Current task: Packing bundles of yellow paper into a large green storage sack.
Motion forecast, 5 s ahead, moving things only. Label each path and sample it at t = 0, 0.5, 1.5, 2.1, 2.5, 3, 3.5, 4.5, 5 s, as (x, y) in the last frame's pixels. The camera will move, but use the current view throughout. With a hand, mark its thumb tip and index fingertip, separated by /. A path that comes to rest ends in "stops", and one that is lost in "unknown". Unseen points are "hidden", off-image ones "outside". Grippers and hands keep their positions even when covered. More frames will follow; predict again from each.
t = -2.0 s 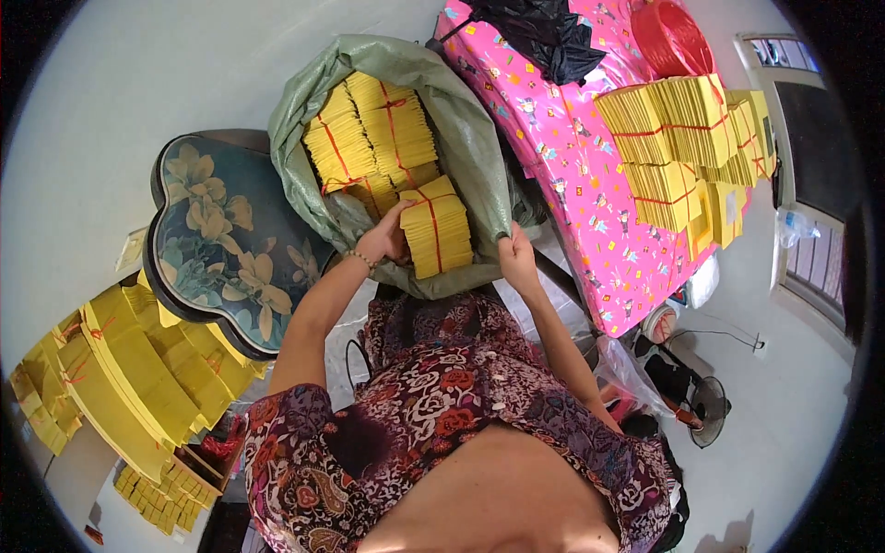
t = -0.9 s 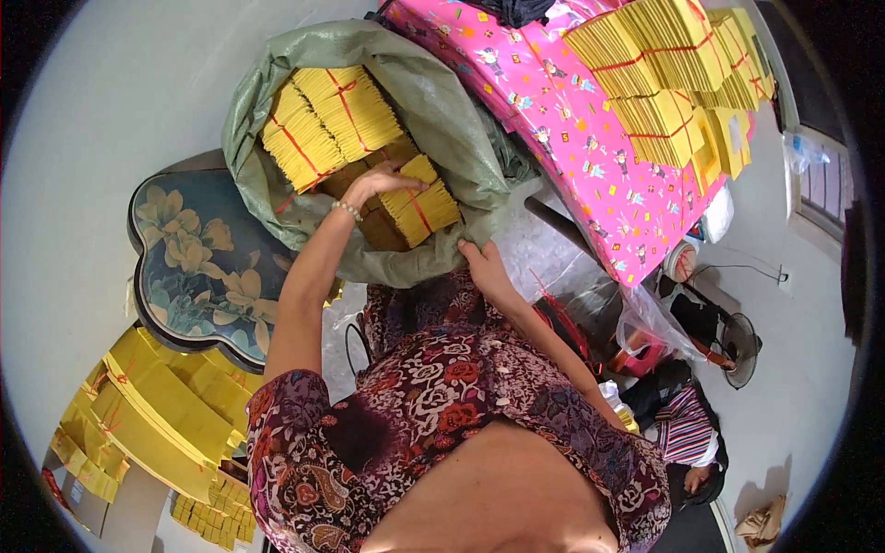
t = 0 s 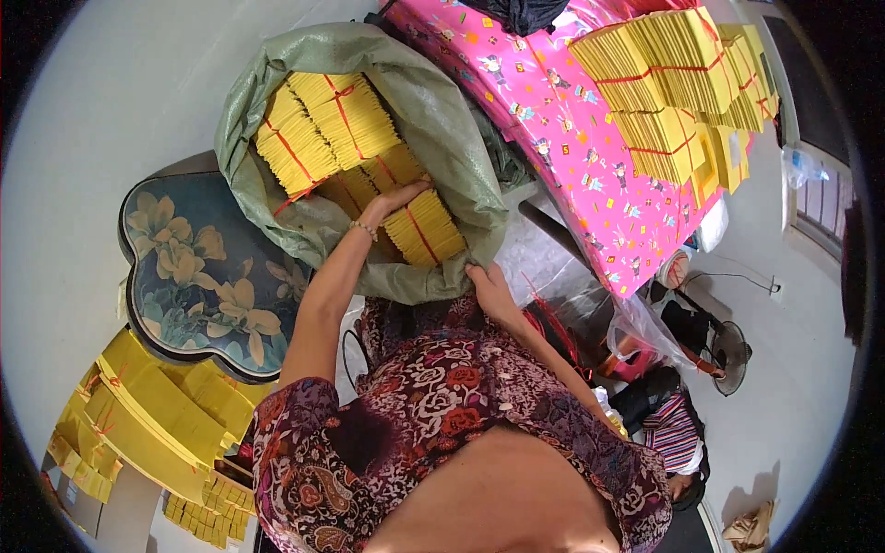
large green woven sack: (362, 163) (380, 157) (341, 150) stops
yellow paper bundle tied with red string: (423, 229) (425, 226) (401, 223) stops
yellow paper bundle tied with red string: (662, 144) (662, 144) (652, 129) (636, 162) (612, 182) (402, 172) (397, 173) (407, 191) (408, 189)
left hand: (434, 183)/(436, 188) (439, 180)/(446, 181) (565, 166)/(567, 157) (627, 174)/(609, 140) (589, 234)/(569, 172) (387, 232)/(330, 180) (358, 201)/(366, 181) (350, 153)/(368, 151) (350, 152)/(365, 152)
right hand: (471, 265)/(461, 255) (476, 258)/(469, 251) (693, 145)/(688, 151) (672, 185)/(647, 166) (633, 214)/(621, 192) (425, 179)/(425, 137) (388, 156)/(403, 136) (381, 142)/(377, 144) (404, 131)/(404, 134)

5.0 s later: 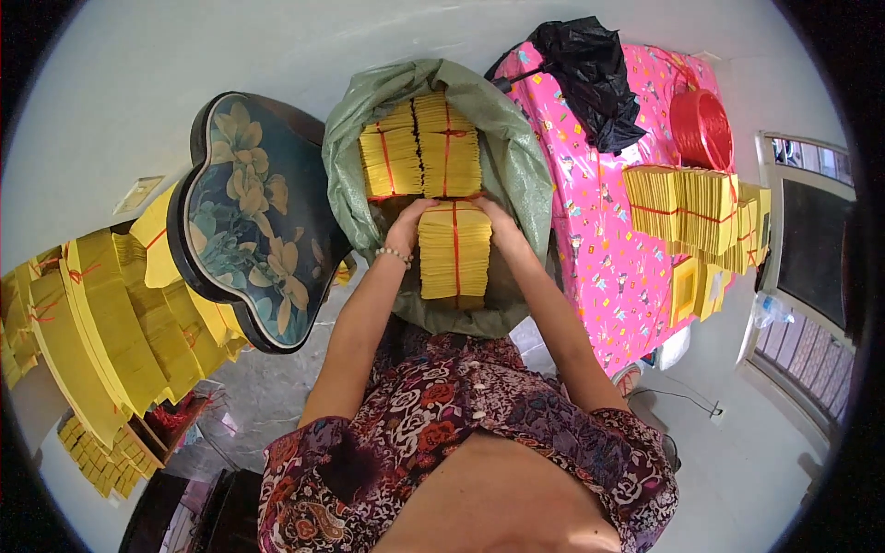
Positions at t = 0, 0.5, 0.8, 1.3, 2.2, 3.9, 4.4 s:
yellow paper bundle tied with red string: (455, 250) (451, 238) (436, 234) (440, 232) (441, 237) (477, 236) (461, 235)
left hand: (434, 198)/(440, 202) (424, 206)/(436, 215) (408, 227)/(420, 230) (404, 239)/(413, 235) (408, 232)/(421, 235) (470, 215)/(442, 202) (456, 211)/(433, 206)
right hand: (475, 198)/(468, 200) (493, 201)/(478, 203) (473, 211)/(461, 209) (475, 205)/(457, 209) (480, 207)/(473, 206) unknown

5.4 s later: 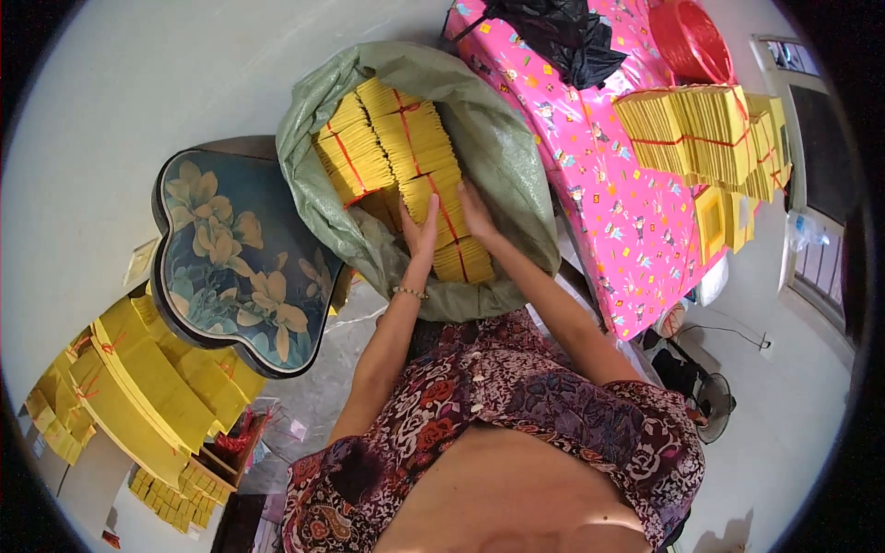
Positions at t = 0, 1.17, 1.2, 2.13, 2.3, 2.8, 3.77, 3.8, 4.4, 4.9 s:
large green woven sack: (418, 180) (418, 180) (418, 180) (418, 180) (418, 180) (418, 180) (400, 187) stops
yellow paper bundle tied with red string: (715, 134) (715, 134) (715, 134) (726, 132) (733, 141) (514, 180) (360, 282) (356, 280) (354, 276) (381, 274)
left hand: (433, 195)/(407, 192) (541, 107)/(518, 81) (565, 90)/(542, 68) (705, 130)/(690, 97) (706, 154)/(687, 106) (421, 231)/(392, 213) (362, 327)/(361, 326) (363, 329)/(362, 327) (372, 329)/(371, 330) (375, 338)/(375, 332)
right hand: (462, 181)/(462, 172) (638, 198)/(630, 188) (656, 194)/(648, 185) (728, 163)/(712, 147) (735, 169)/(714, 146) (564, 162)/(546, 114) (375, 272)/(373, 197) (374, 276)/(365, 203) (384, 280)/(331, 254) (393, 270)/(362, 251)

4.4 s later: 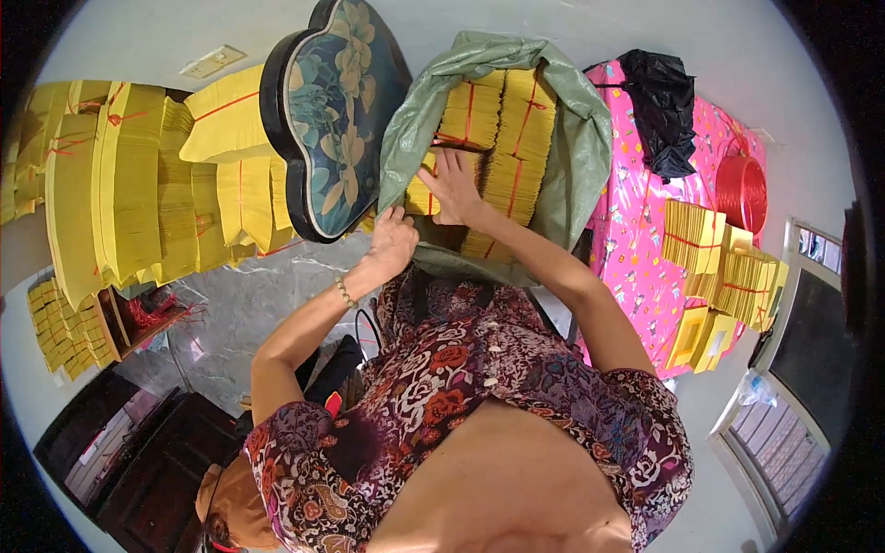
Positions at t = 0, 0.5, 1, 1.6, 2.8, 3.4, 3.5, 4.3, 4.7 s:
yellow paper bundle tied with red string: (437, 185) (447, 201) (445, 202) (441, 215) (475, 243) (479, 241) (452, 231) stops
left hand: (406, 241)/(404, 242) (404, 249)/(407, 244) (385, 253)/(386, 245) (391, 228)/(389, 220) (463, 241)/(450, 235) (467, 239)/(455, 222) (456, 243)/(446, 229) (448, 241)/(432, 225) (439, 275)/(419, 250)
right hand: (439, 212)/(419, 164) (445, 213)/(435, 182) (436, 160)/(444, 159) (428, 187)/(429, 187) (485, 227)/(476, 216) (491, 204)/(485, 200) (485, 214)/(471, 198) unknown

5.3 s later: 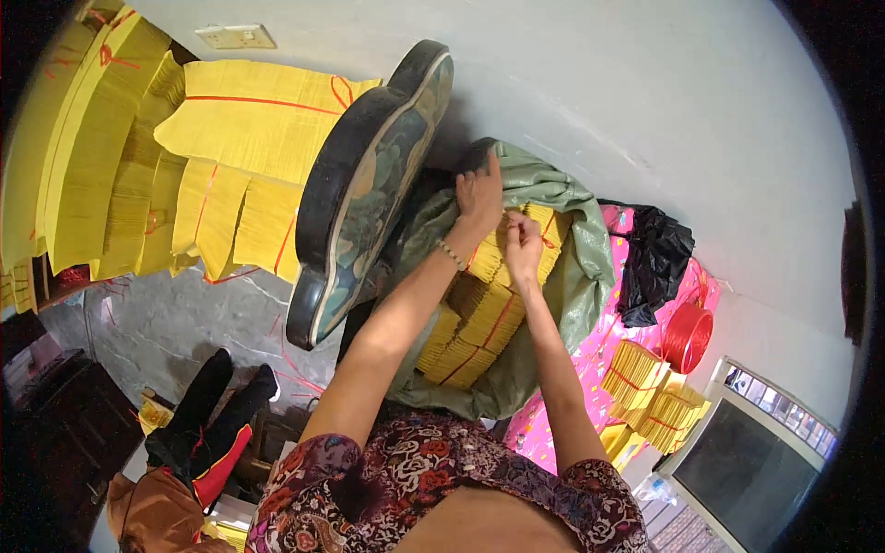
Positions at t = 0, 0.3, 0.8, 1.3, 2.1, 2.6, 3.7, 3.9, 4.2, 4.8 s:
large green woven sack: (498, 283) (503, 277) (498, 277) (558, 285) (548, 287) (544, 289) (510, 294) stops
left hand: (508, 211)/(496, 159) (549, 213)/(550, 188) (539, 186)/(531, 154) (575, 231)/(591, 214) (507, 239)/(528, 220) (507, 225)/(524, 205) (502, 282)/(507, 249) (580, 324)/(590, 310) (650, 350)/(655, 333) (630, 369)/(631, 349)
right hand: (512, 228)/(511, 218) (520, 210)/(530, 195) (493, 223)/(500, 203) (497, 243)/(513, 222) (561, 235)/(581, 228) (563, 233)/(582, 228) (582, 341)/(592, 334) (597, 376)/(600, 373) (609, 408)/(606, 405) (633, 395)/(629, 390)

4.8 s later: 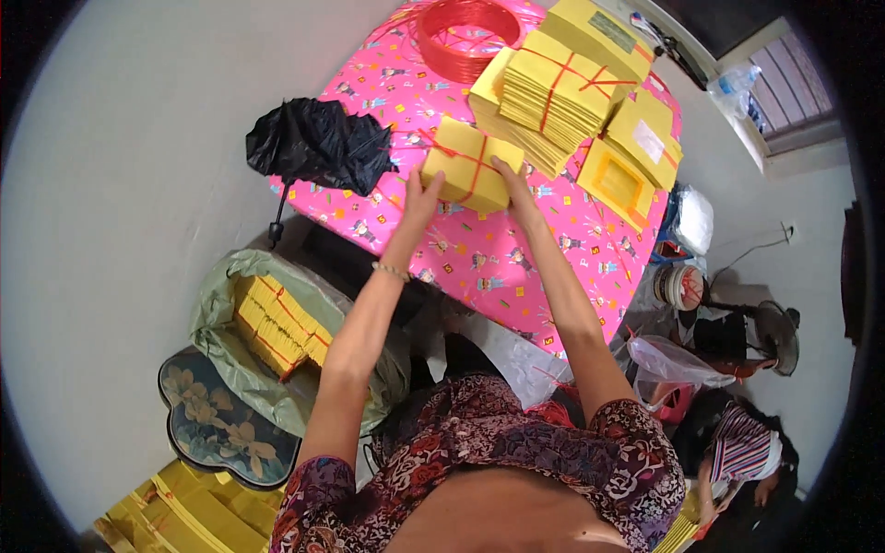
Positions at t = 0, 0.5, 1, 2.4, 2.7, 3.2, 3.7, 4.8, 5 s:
large green woven sack: (293, 343) (293, 343) (293, 343) (309, 328) (308, 331) (304, 349) stops
yellow paper bundle tied with red string: (472, 165) (466, 249) (465, 256) (311, 337) (300, 380) (303, 379) (299, 375) (290, 365) (294, 364)
left hand: (442, 173)/(427, 161) (440, 273)/(411, 261) (442, 290)/(409, 255) (334, 374)/(326, 366) (361, 379)/(343, 366) (352, 390)/(355, 387) (345, 374)/(350, 385) (348, 383)/(322, 393) (348, 381)/(322, 394)
right hand: (498, 160)/(505, 153) (492, 242)/(498, 227) (507, 249)/(499, 240) (309, 317)/(307, 299) (287, 361)/(272, 342) (300, 372)/(262, 357) (303, 381)/(258, 367) (329, 391)/(312, 403) (335, 388)/(318, 403)

